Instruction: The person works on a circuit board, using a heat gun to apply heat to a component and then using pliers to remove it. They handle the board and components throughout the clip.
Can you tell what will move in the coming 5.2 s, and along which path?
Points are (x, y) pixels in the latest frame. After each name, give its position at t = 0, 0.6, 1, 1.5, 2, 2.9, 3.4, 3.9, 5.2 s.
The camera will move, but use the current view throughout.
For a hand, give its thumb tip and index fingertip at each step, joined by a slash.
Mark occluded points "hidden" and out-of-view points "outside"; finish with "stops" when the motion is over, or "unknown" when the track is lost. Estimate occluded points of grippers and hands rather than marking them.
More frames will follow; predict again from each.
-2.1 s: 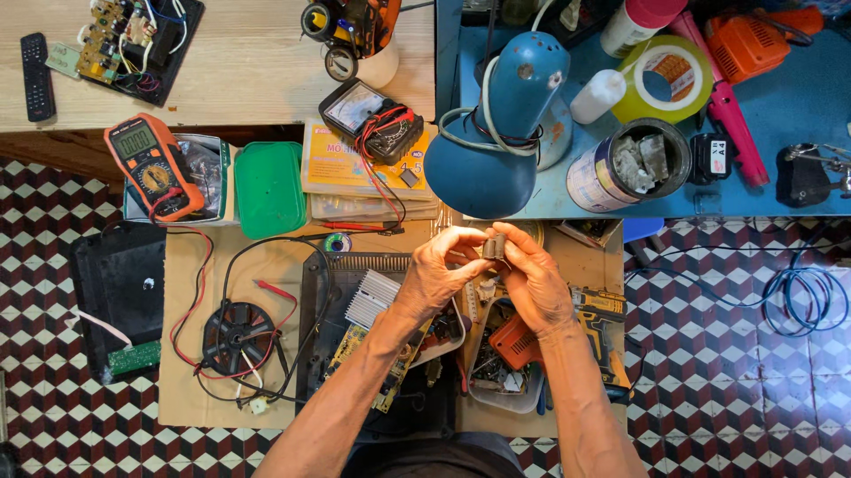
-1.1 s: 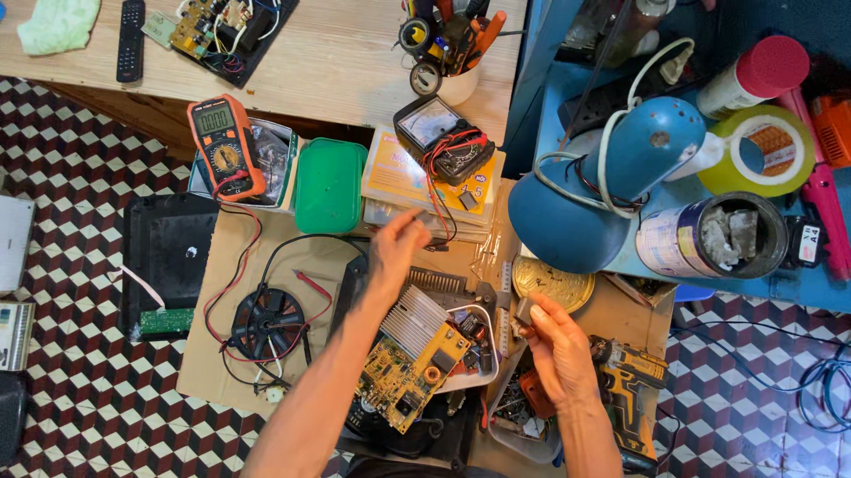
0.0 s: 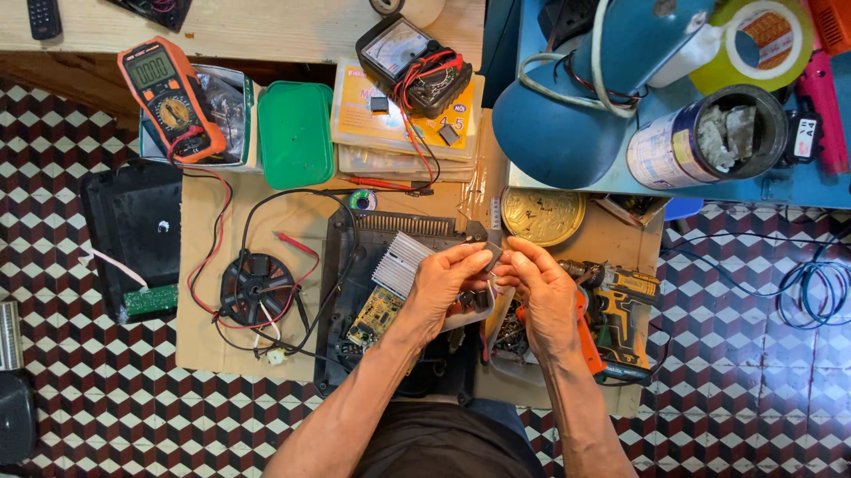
small black electronic component with pins: (491, 255) (505, 262) (511, 270) (513, 274) (503, 263) (511, 279) (507, 283) (504, 283) (471, 267)
orange soldering gun: (545, 319) (545, 319) (545, 319) (545, 319) (545, 319) (545, 319) (545, 319) (555, 318) (709, 272)
left hand: (484, 255)/(490, 248) (497, 266)/(500, 253) (502, 270)/(509, 264) (506, 274)/(509, 268) (494, 262)/(496, 253) (498, 274)/(506, 274) (495, 276)/(499, 274) (494, 280)/(499, 277) (466, 284)/(464, 272)
right hand: (518, 258)/(510, 244) (529, 272)/(526, 258) (532, 273)/(528, 263) (536, 275)/(528, 267) (537, 274)/(523, 265) (531, 273)/(519, 272) (526, 275)/(514, 277) (567, 361)/(599, 331) (641, 273)/(650, 254)

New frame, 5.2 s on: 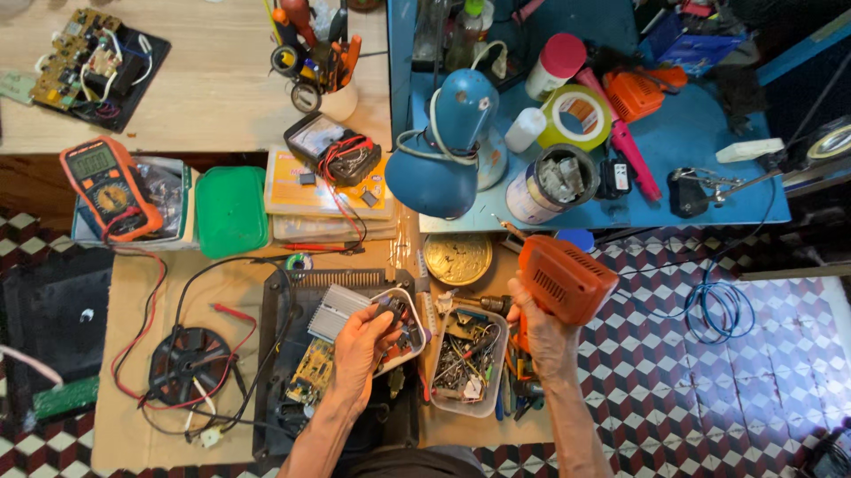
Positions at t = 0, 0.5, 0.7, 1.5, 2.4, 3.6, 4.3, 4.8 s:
small black electronic component with pins: (390, 305) (367, 319) (365, 319) (366, 320) (389, 283) (411, 276) stops
orange soldering gun: (564, 280) (508, 243) (505, 245) (497, 251) (525, 280) (494, 353) stops
left hand: (385, 319)/(385, 312) (365, 321)/(366, 317) (359, 322)/(362, 317) (360, 324)/(364, 317) (387, 290)/(388, 282) (405, 281)/(410, 274) (410, 284)/(407, 271) (417, 289)/(411, 272)
right hand: (513, 286)/(520, 272) (471, 246)/(478, 244) (468, 247)/(475, 245) (464, 258)/(491, 245) (483, 285)/(485, 283) (457, 361)/(470, 346) (458, 361)/(472, 339) (458, 365)/(474, 340)

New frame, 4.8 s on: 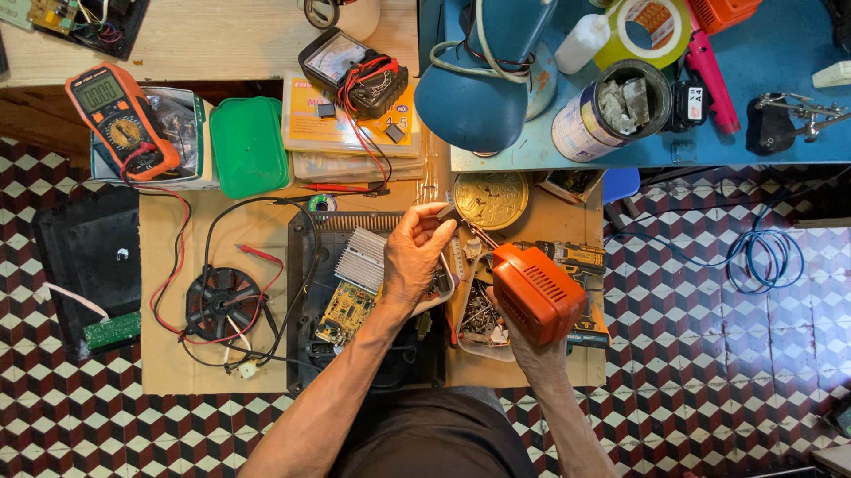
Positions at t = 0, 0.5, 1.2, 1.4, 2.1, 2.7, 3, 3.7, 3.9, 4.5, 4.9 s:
small black electronic component with pins: (449, 214) (454, 220) (453, 220) (454, 220) (443, 231) (426, 258) (424, 270) (429, 292) (454, 295) (467, 303) (472, 280)
orange soldering gun: (537, 292) (539, 290) (538, 289) (541, 287) (512, 335) (499, 323) stops
orange-handled pliers: hidden hidden hidden hidden hidden hidden hidden hidden hidden (547, 296) (628, 274)
left hand: (453, 226)/(446, 208) (456, 234)/(452, 216) (458, 230)/(455, 211) (456, 231)/(455, 214) (432, 232)/(436, 229) (416, 261)/(422, 259) (416, 267)/(423, 267) (421, 291)/(426, 281) (448, 299)/(453, 282) (468, 314)/(463, 293) (473, 289)/(469, 267)
right hand: (493, 308)/(512, 283) (493, 304)/(519, 281) (489, 301)/(516, 273) (493, 297)/(516, 271) (530, 358)/(546, 331) (515, 353)/(534, 325) (529, 344)/(536, 312) (584, 362)/(587, 355) (542, 307)/(541, 301) (536, 299)/(538, 305) (622, 295)/(613, 287)

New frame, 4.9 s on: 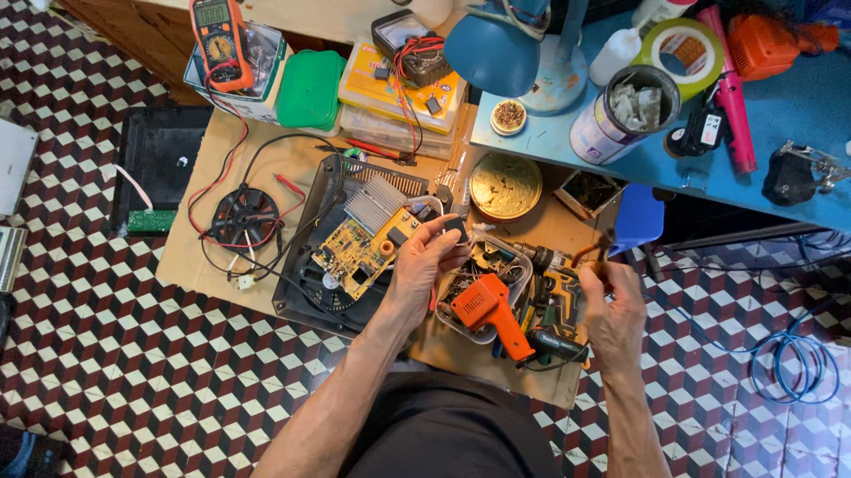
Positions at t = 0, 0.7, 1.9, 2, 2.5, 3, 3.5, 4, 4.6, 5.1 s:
small black electronic component with pins: (455, 228) (476, 154) (477, 153) (479, 151) (465, 155) (468, 156) (469, 162) (471, 175) stops
orange-handled pliers: (601, 259) (476, 207) (485, 213) (493, 216) (500, 186) (496, 188) (496, 193) (498, 206) (497, 210) (498, 216)
left hand: (453, 233)/(456, 219) (468, 153)/(476, 157) (474, 153)/(481, 150) (475, 151)/(483, 148) (461, 149)/(469, 153) (464, 153)/(470, 154) (465, 159)/(469, 161) (470, 166)/(476, 173) (484, 163)/(486, 173) (476, 160)/(481, 170)
right hand: (589, 276)/(585, 271) (490, 198)/(481, 227) (472, 213)/(472, 226) (480, 224)/(492, 245) (491, 188)/(496, 197) (489, 191)/(492, 193) (488, 195)/(487, 198) (488, 203)/(492, 209) (488, 212)/(494, 232) (492, 215)/(488, 232)

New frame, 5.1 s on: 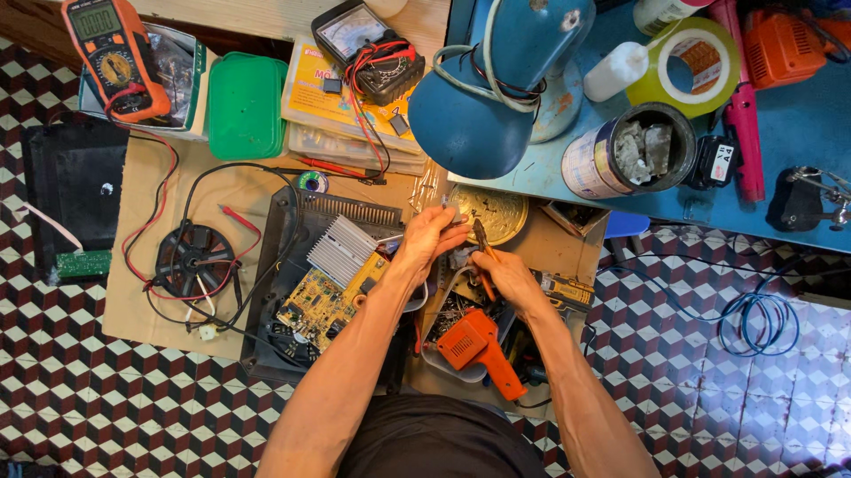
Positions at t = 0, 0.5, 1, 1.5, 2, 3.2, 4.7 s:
left hand: (455, 201)/(462, 206) (450, 215)/(459, 218) (453, 221)/(463, 221) (454, 222)/(464, 220) (454, 220)/(464, 220) (460, 216)/(465, 217) (447, 202)/(456, 198)
right hand: (476, 252)/(473, 270) (484, 255)/(495, 284) (479, 250)/(475, 252) (479, 244)/(478, 237) (479, 243)/(481, 231) (472, 238)/(481, 248) (474, 248)/(481, 255)

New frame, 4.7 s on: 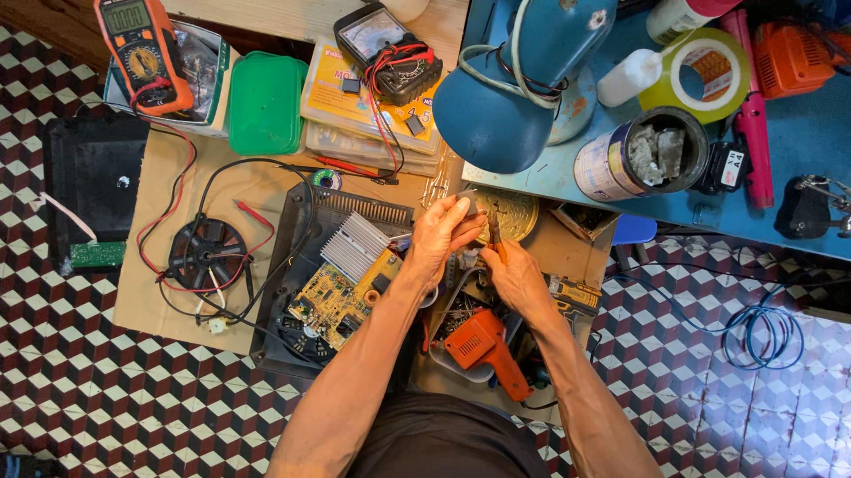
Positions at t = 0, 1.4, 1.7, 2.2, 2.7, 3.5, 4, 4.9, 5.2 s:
orange-handled pliers: (496, 238) (492, 237) (493, 237) (496, 237) (526, 250) (511, 261) stops
right hand: (487, 248)/(493, 256) (482, 241)/(488, 252) (483, 240)/(489, 251) (485, 240)/(494, 258) (517, 250)/(529, 266) (443, 330)/(446, 323) (386, 333)/(392, 329) (396, 323)/(395, 321) (400, 322)/(393, 325)

